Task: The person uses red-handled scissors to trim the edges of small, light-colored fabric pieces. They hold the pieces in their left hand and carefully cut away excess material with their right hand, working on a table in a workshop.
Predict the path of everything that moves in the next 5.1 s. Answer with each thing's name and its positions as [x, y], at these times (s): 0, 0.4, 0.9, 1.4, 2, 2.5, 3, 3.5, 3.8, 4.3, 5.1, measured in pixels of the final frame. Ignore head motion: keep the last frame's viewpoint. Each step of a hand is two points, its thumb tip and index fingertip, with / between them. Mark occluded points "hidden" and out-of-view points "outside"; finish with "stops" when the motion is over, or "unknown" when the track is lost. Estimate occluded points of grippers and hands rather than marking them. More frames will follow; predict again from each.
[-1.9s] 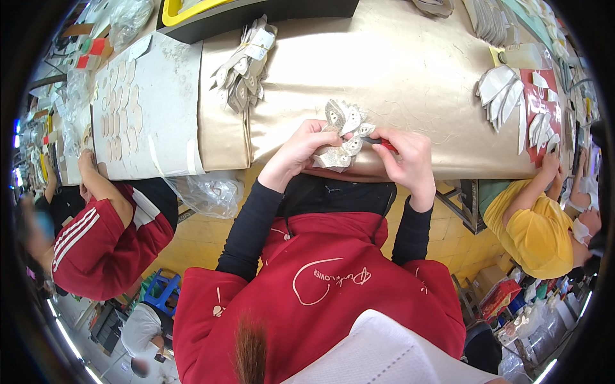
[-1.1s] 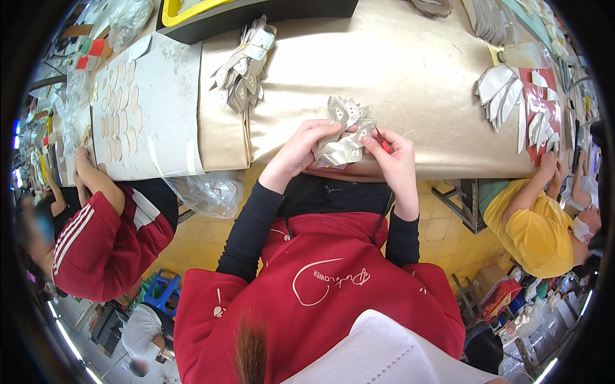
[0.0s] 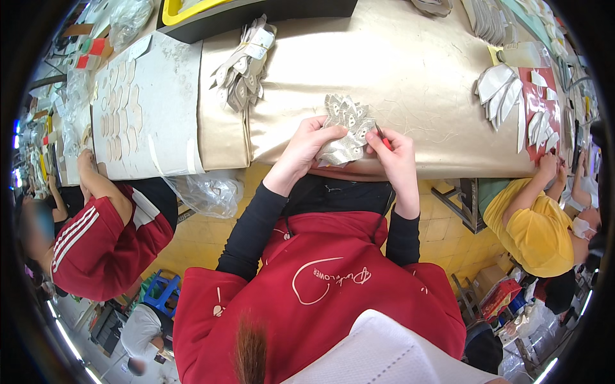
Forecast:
bundle of metallic beige fabric pieces: [346, 131] [345, 130] [345, 130] [345, 130] [346, 131] [336, 126] [334, 72] [330, 72] [331, 72] [334, 71] [347, 62]
red-handled scissors: [384, 140] [382, 141] [381, 141] [383, 141] [385, 141] [368, 135] [366, 71] [360, 88] [363, 88] [363, 85] hidden
left hand: [343, 129]/[349, 127] [344, 130]/[346, 124] [344, 130]/[343, 120] [344, 130]/[343, 121] [344, 129]/[343, 122] [338, 135]/[335, 114] [333, 72]/[329, 60] [332, 81]/[329, 65] [337, 81]/[335, 68] [336, 81]/[336, 68] [366, 84]/[366, 85]
right hand: [368, 134]/[365, 142] [366, 135]/[364, 142] [365, 136]/[363, 143] [366, 135]/[364, 141] [367, 135]/[365, 141] [355, 132]/[351, 128] [353, 70]/[358, 77] [344, 87]/[348, 91] [346, 87]/[348, 88] [346, 85]/[347, 84] [380, 74]/[380, 76]

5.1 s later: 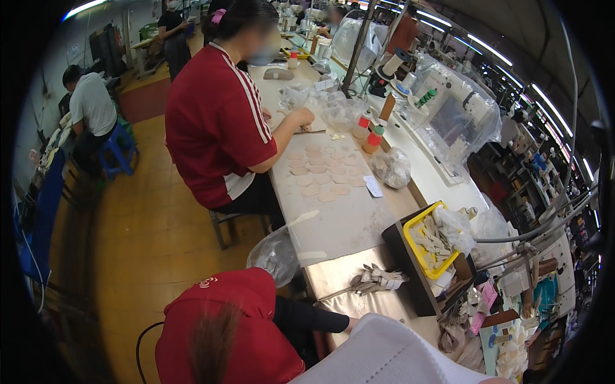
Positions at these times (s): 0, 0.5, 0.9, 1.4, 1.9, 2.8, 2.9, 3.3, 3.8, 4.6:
bundle of metallic beige fabric pieces: [392, 325] [397, 327] [380, 335] stops
right hand: [391, 344]/[389, 344] [392, 344]/[388, 345] [386, 343]/[381, 351] [383, 342]/[378, 344] stops

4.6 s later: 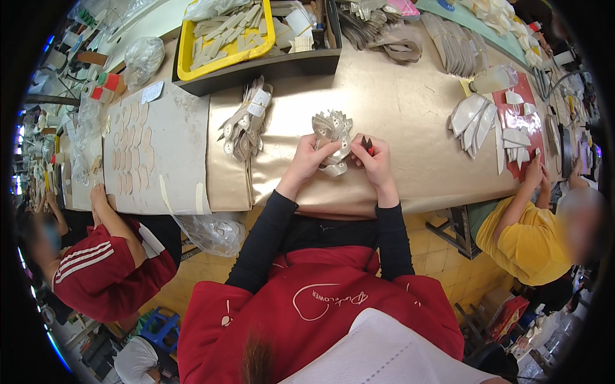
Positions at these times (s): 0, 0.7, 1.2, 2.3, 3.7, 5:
bundle of metallic beige fabric pieces: [332, 140] [332, 137] [332, 136] [325, 130] [329, 139] [339, 140]
left hand: [337, 143]/[337, 143] [320, 129]/[336, 132] [334, 134]/[336, 130] [321, 144]/[321, 126] [334, 142]/[334, 134] [346, 143]/[349, 140]
right hand: [351, 144]/[351, 152] [351, 145]/[352, 154] [353, 142]/[353, 153] [339, 148]/[339, 135] [340, 185]/[334, 176] [368, 141]/[362, 129]

